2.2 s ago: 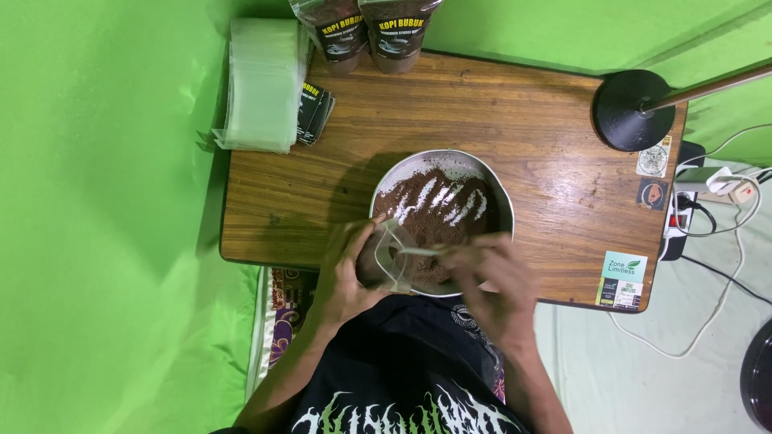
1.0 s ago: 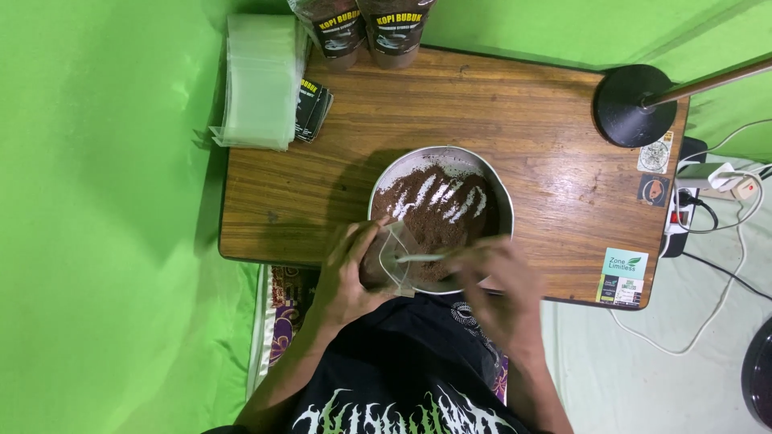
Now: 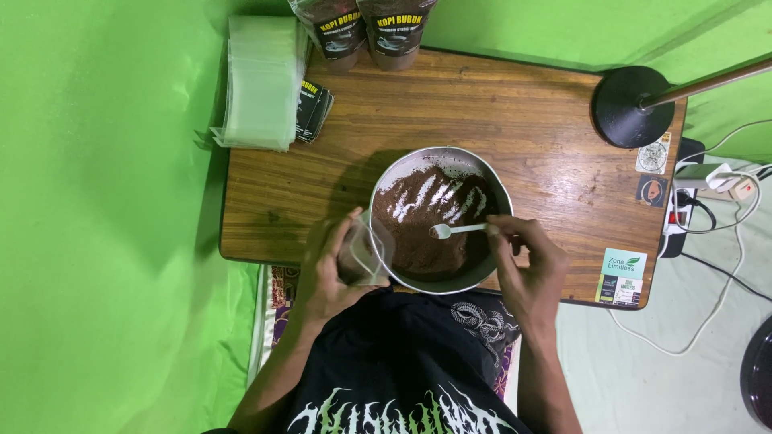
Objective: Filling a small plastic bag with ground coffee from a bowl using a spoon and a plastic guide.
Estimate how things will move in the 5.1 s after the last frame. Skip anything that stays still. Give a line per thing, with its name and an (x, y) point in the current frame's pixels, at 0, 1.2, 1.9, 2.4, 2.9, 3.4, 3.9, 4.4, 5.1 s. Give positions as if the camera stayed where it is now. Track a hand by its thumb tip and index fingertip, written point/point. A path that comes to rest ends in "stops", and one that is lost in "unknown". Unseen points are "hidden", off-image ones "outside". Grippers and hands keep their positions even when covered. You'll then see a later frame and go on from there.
small clear plastic zip bag: (365, 251) (388, 250) (356, 244) (377, 246) (372, 243) (342, 252) (382, 256) (335, 244) (387, 254)
small white plastic spoon: (460, 229) (471, 227) (443, 227) (460, 223) (461, 225) (436, 238) (413, 239) (440, 249) (411, 248)
left hand: (388, 289)/(355, 214) (403, 278)/(377, 209) (385, 273)/(349, 208) (395, 279)/(365, 210) (387, 275)/(357, 209) (367, 288)/(340, 214) (405, 288)/(379, 217) (357, 284)/(334, 206) (411, 284)/(385, 214)
right hand: (490, 229)/(489, 222) (505, 227)/(503, 219) (461, 228)/(460, 220) (488, 225)/(485, 214) (495, 224)/(489, 222) (453, 239)/(448, 232) (450, 251)/(442, 252) (455, 246)/(454, 249) (446, 258)/(438, 256)

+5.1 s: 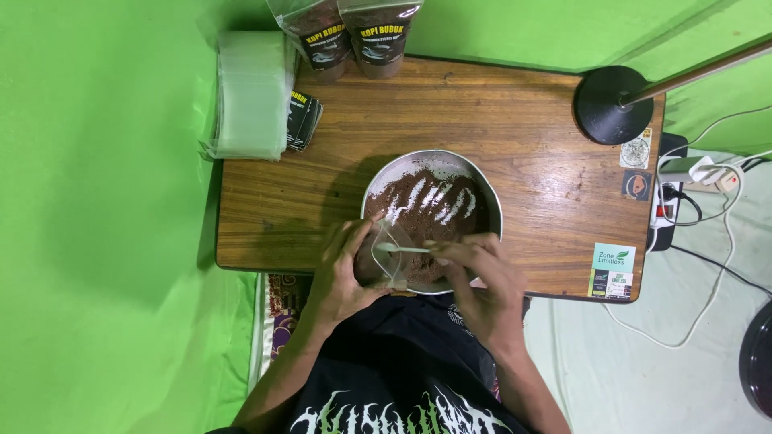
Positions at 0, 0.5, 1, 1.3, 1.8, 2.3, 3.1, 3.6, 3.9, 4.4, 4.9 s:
small clear plastic zip bag: (381, 256) (347, 246) (378, 252) (383, 257) (340, 254) (384, 251) (351, 247) (386, 249) (381, 250) (341, 253) (384, 255)
small white plastic spoon: (404, 248) (447, 249) (467, 242) (402, 258) (446, 246) (477, 231) (445, 241) (466, 227) (434, 238) (432, 247) (422, 238)
left hand: (405, 284)/(377, 216) (379, 277)/(341, 213) (403, 288)/(371, 208) (400, 276)/(376, 217) (363, 290)/(335, 218) (401, 277)/(371, 211) (380, 269)/(342, 207) (397, 267)/(376, 210) (400, 268)/(375, 214) (369, 283)/(332, 212) (405, 271)/(380, 208)
right hand: (438, 257)/(430, 255) (463, 240)/(460, 246) (501, 232)/(496, 223) (433, 263)/(425, 267) (459, 244)/(462, 249) (510, 227)/(505, 218) (461, 239)/(455, 237) (501, 230)/(496, 221) (470, 248)/(468, 247) (445, 244)/(441, 242) (456, 250)/(451, 250)

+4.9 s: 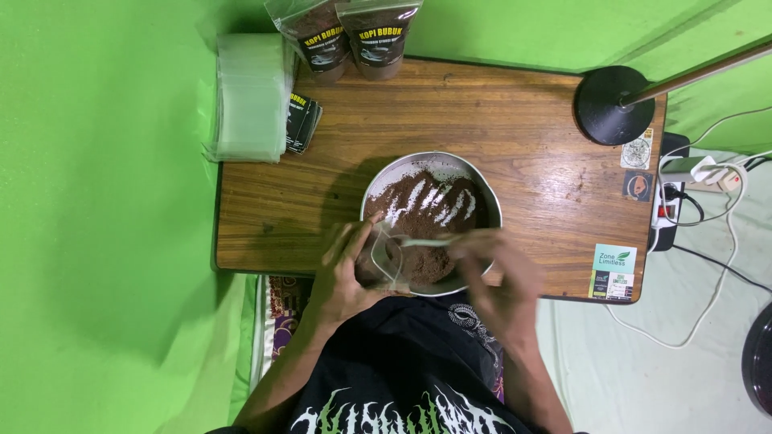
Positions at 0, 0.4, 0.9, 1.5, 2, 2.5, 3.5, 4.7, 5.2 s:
small clear plastic zip bag: (384, 259) (356, 255) (338, 263) (339, 267) (334, 269) (327, 268) (322, 279) (306, 255) (312, 253)
small white plastic spoon: (421, 242) (457, 237) (459, 244) (474, 252) (417, 274) (386, 274) hidden hidden hidden
left hand: (405, 275)/(379, 212) (387, 286)/(351, 224) (375, 289)/(336, 230) (378, 299)/(333, 226) (376, 292)/(323, 236) (373, 297)/(319, 235) (293, 273)/(305, 259) (267, 255)/(267, 249) (281, 255)/(280, 247)
right hand: (455, 254)/(450, 254) (482, 239)/(479, 234) (480, 253)/(472, 248) (492, 252)/(489, 248) (422, 279)/(431, 288) (388, 282)/(403, 295) (348, 283)/(351, 279) (353, 249)/(376, 263) (350, 248)/(369, 262)

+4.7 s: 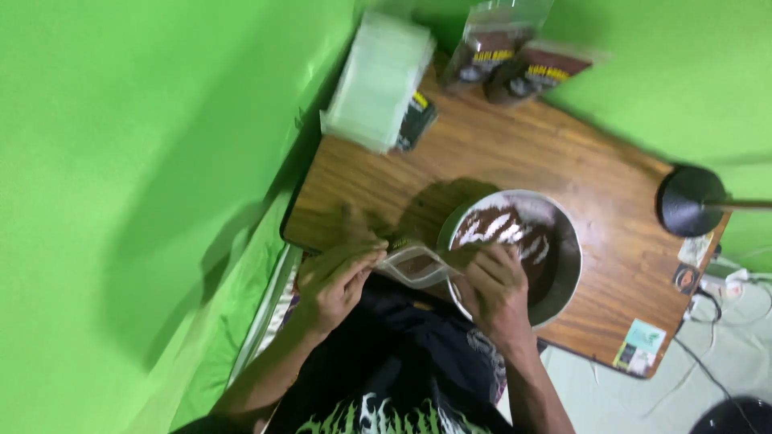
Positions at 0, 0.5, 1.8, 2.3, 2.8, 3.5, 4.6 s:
small clear plastic zip bag: (413, 263) (410, 261) (441, 297) (467, 323) (500, 359) (491, 369) (439, 348)
left hand: (379, 253)/(384, 248) (376, 252)/(379, 245) (416, 335)/(450, 263) (455, 375)/(474, 288) (491, 417)/(503, 318) (484, 427)/(498, 328) (426, 410)/(453, 313)
right hand: (457, 271)/(471, 290) (452, 268)/(464, 287) (459, 346)/(454, 332) (503, 385)/(503, 360) (529, 390)/(545, 392) (510, 402)/(523, 401) (470, 346)/(495, 360)

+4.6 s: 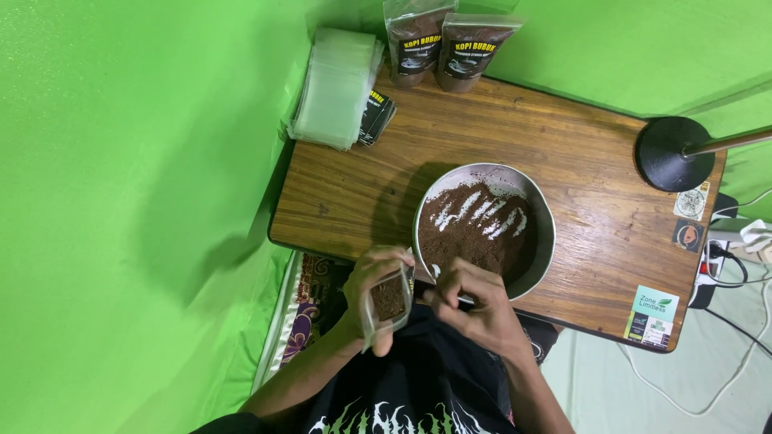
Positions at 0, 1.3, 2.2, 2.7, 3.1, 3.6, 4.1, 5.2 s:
small clear plastic zip bag: (387, 299) (410, 279) (643, 271) (663, 272) (627, 275) (646, 275) (631, 264) (633, 264)
left hand: (379, 358)/(398, 266) (423, 338)/(403, 243) (639, 254)/(641, 249) (639, 252)/(649, 254) (585, 258)/(597, 259) (635, 262)/(645, 261) (602, 247)/(620, 251) (605, 241)/(621, 245)
right hand: (428, 302)/(450, 311) (418, 335)/(432, 267) (651, 292)/(634, 313) (665, 284)/(655, 274) (646, 290)/(652, 263) (653, 301)/(657, 284) (652, 288)/(653, 279) (655, 284)/(656, 277)

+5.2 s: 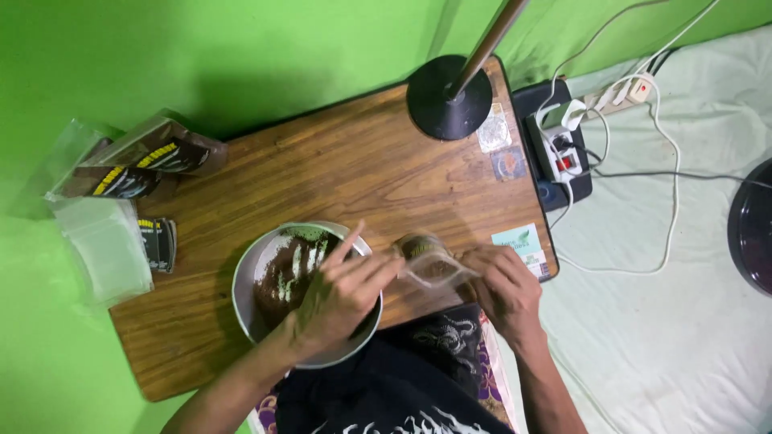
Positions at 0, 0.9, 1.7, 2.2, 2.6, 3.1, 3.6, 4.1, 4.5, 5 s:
small clear plastic zip bag: (431, 266) (362, 277) (264, 277) (256, 279) (259, 280) (243, 313) (251, 333) (276, 341) (294, 339) (273, 318)
left hand: (390, 265)/(402, 263) (356, 313)/(350, 285) (260, 340)/(257, 319) (246, 350)/(248, 322) (244, 355)/(243, 320) (254, 352)/(240, 332) (255, 377)/(227, 334) (266, 372)/(251, 342) (286, 378)/(264, 339) (269, 378)/(254, 338)
right hand: (468, 266)/(461, 263) (374, 296)/(374, 246) (279, 335)/(270, 302) (276, 334)/(262, 314) (285, 322)/(264, 310) (254, 357)/(243, 337) (287, 346)/(287, 339) (300, 355)/(286, 320) (311, 349)/(302, 314) (300, 351)/(290, 333)

